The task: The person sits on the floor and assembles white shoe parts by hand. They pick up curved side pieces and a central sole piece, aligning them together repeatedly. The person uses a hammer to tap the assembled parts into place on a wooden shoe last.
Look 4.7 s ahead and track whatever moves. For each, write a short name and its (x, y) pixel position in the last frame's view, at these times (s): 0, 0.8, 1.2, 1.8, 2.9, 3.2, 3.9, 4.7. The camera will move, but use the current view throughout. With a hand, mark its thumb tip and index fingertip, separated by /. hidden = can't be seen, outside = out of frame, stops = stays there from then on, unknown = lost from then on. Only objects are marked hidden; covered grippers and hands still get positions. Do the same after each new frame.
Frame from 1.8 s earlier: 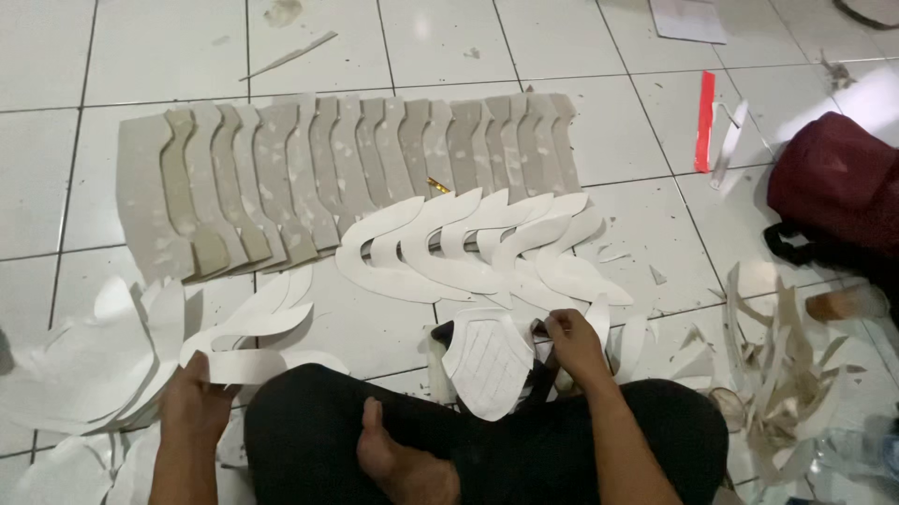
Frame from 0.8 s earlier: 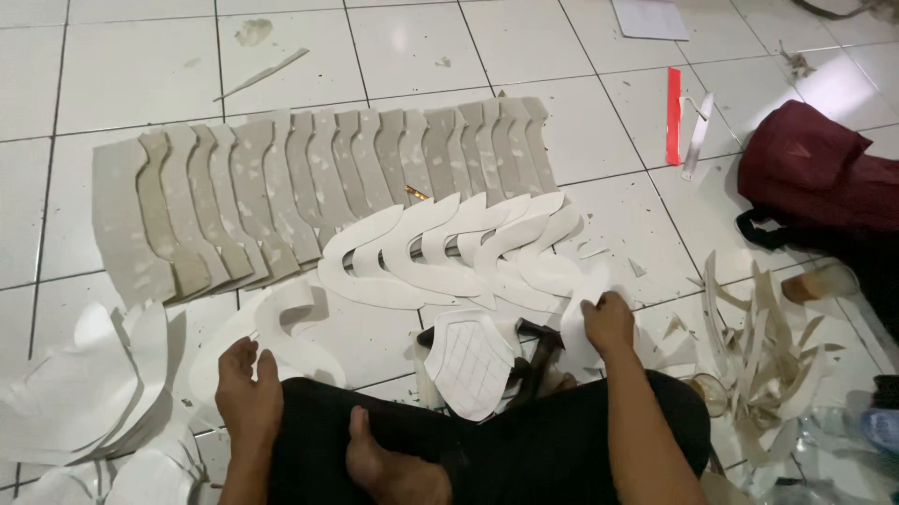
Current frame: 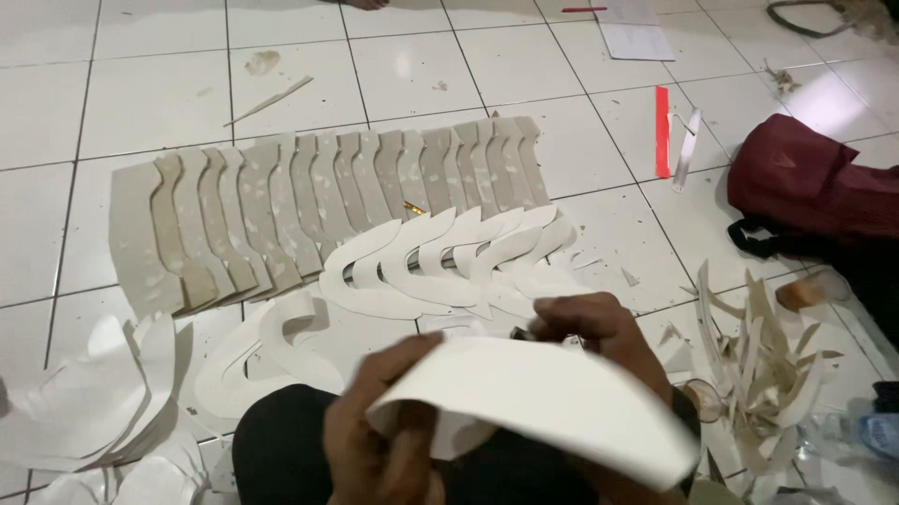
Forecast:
white curved side piece: (527, 396) (486, 389) (481, 401) (476, 407) (473, 451) (472, 449) (475, 443) (475, 439)
left hand: (421, 388)/(428, 344) (441, 369)/(444, 336) (450, 391)/(448, 370) (442, 394)/(426, 351) (451, 446)/(443, 404) (444, 441)/(433, 410) (446, 435)/(441, 409) (446, 430)/(440, 408)
right hand: (572, 351)/(545, 311) (531, 349)/(527, 316) (502, 387)/(503, 338) (501, 388)/(500, 344) (497, 436)/(492, 408) (498, 434)/(492, 400) (500, 427)/(495, 396) (497, 422)/(491, 396)

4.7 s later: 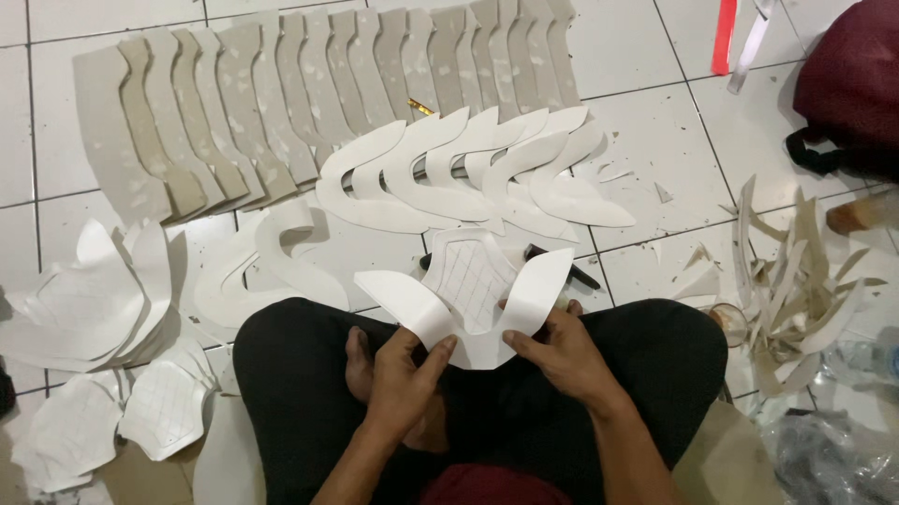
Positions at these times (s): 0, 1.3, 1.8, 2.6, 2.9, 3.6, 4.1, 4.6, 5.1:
left hand: (450, 341)/(444, 320) (450, 338)/(444, 314) (451, 338)/(445, 318) (467, 331)/(440, 308) (449, 325)/(430, 309) (461, 325)/(428, 301) (459, 326)/(429, 303) (459, 327)/(428, 299) (435, 331)/(367, 303)
right hand: (505, 335)/(500, 309) (504, 330)/(499, 305) (504, 330)/(499, 305) (501, 330)/(496, 307) (487, 327)/(486, 310) (500, 335)/(497, 322) (501, 320)/(499, 299) (499, 312)/(498, 292) (489, 312)/(487, 290)

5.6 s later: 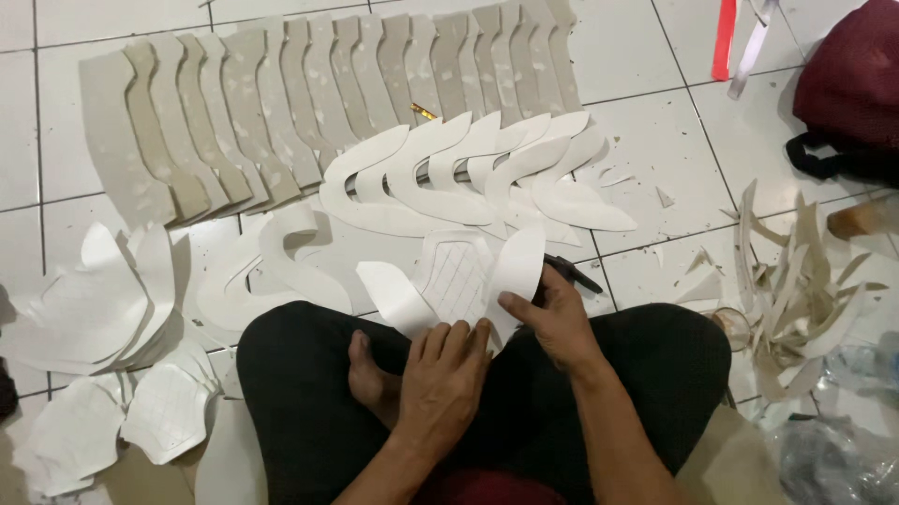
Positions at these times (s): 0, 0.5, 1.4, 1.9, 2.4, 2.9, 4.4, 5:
white curved side piece: (503, 317) (503, 317) (503, 319) (507, 313) (507, 316) (480, 338) (452, 334) (449, 333)
left hand: (486, 351)/(485, 321) (485, 345)/(486, 319) (494, 339)/(489, 303) (496, 338)/(490, 302) (495, 339)/(493, 303) (415, 321)/(366, 298) (424, 306)/(419, 299) (423, 293)/(416, 284)
right hand: (500, 295)/(507, 268) (510, 294)/(512, 287) (502, 301)/(519, 297) (499, 289)/(500, 263) (502, 273)/(500, 276) (511, 260)/(510, 254) (470, 351)/(452, 317) (467, 349)/(452, 315)

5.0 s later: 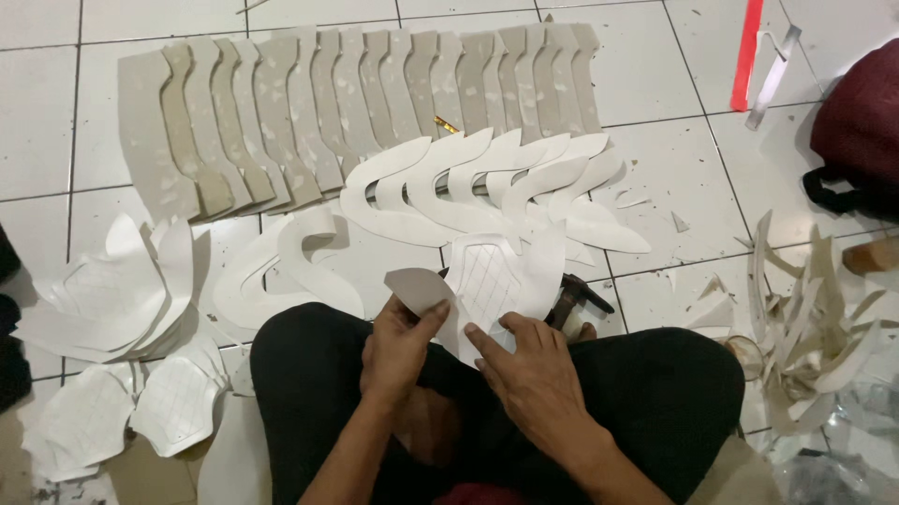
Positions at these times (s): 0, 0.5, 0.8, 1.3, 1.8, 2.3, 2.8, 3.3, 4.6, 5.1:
white curved side piece: (466, 345) (467, 345) (459, 341) (460, 344) (462, 338) (484, 356) (484, 362) (484, 370) (475, 360) (465, 366)
white quilted central shoe piece: (489, 282) (490, 283) (494, 281) (495, 279) (495, 277) (491, 290) (486, 297) (488, 303) (474, 293) (462, 297)
left hand: (444, 304)/(436, 294) (448, 301)/(437, 289) (451, 303)/(444, 291) (445, 292)/(440, 286) (447, 290)/(435, 287) (457, 293)/(444, 288) (445, 289)/(436, 282) (455, 300)/(440, 286) (433, 301)/(421, 295) (425, 300)/(415, 296)
right hand: (483, 362)/(471, 327) (481, 367)/(473, 332) (469, 354)/(463, 307) (464, 354)/(464, 307) (457, 349)/(459, 292) (491, 319)/(495, 286) (536, 307)/(538, 283) (526, 299)/(526, 288) (551, 300)/(576, 301) (566, 285)/(592, 273)

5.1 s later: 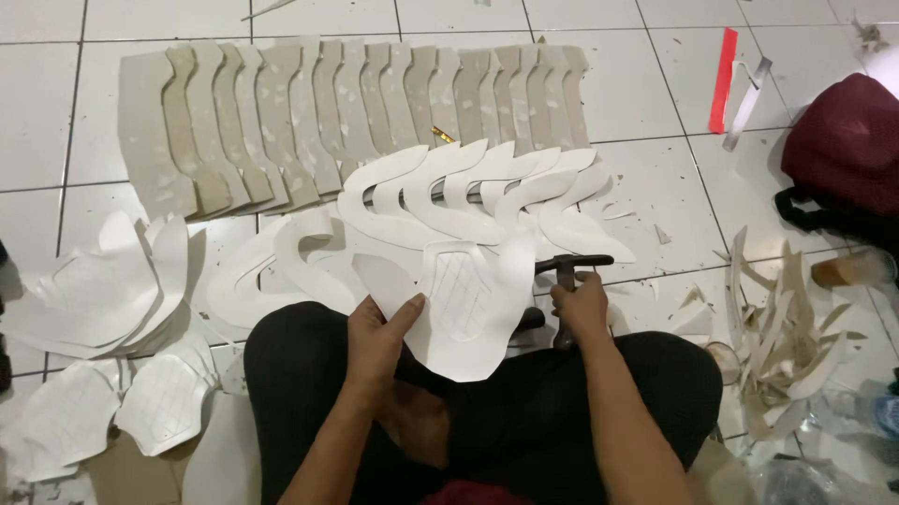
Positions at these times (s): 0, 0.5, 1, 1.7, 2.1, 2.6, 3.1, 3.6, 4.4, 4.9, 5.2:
white curved side piece: (461, 359) (450, 362) (473, 350) (480, 343) (486, 346) (478, 345) (495, 349) (433, 354) (105, 323) stops
white quilted central shoe piece: (459, 293) (452, 295) (466, 282) (491, 279) (496, 272) (496, 272) (494, 289) (441, 279) (95, 285) stops
cobbler's hammer: (566, 278) (566, 300) (540, 316) (517, 334) (511, 314) (488, 301) (610, 261) (591, 286) (572, 283) (546, 279) (510, 256)
left hand: (424, 295)/(413, 292) (412, 300)/(410, 294) (430, 291)/(426, 285) (450, 298)/(447, 307) (457, 309)/(448, 284) (455, 313)/(441, 293) (453, 294)/(450, 290) (371, 281)/(363, 280) (241, 317)/(227, 306) (308, 270)/(295, 267) (314, 264)/(302, 269)
right hand: (556, 287)/(581, 277) (552, 325)/(573, 306) (532, 344)/(540, 306) (511, 362)/(513, 319) (506, 338)/(520, 295) (492, 327)/(496, 285) (588, 277)/(612, 261) (583, 283)/(585, 287) (564, 280)/(564, 293) (546, 279)/(540, 295) (516, 263)/(524, 269)

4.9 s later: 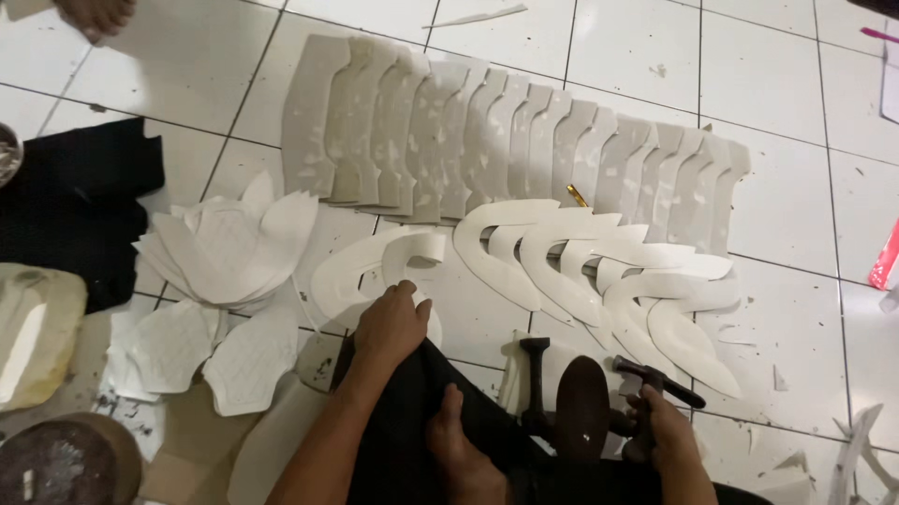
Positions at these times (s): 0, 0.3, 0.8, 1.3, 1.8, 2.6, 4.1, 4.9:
white curved side piece: (399, 261) (399, 261) (399, 261) (413, 263) (422, 256) (476, 285) (546, 396) (566, 405)
cobbler's hammer: (652, 391) (627, 358) (626, 355) (628, 362) (644, 368) stops
dark shoe last on iron stand: (580, 407) (580, 407) (580, 407) (580, 407) (581, 401) (558, 367) (559, 352) (559, 352)
left hand: (427, 303)/(412, 292) (433, 297)/(417, 295) (425, 289)/(410, 284) (392, 267)/(393, 253) (418, 252)/(404, 260) (497, 297)/(489, 280) (519, 386)/(503, 346) (319, 350)/(305, 332)
right hand: (644, 386)/(631, 398) (625, 363)/(627, 368) (618, 368)/(634, 368) (617, 374)/(633, 373) (585, 385)/(573, 384) (576, 345)/(560, 351) (592, 394)/(587, 367) (576, 396)/(581, 360)

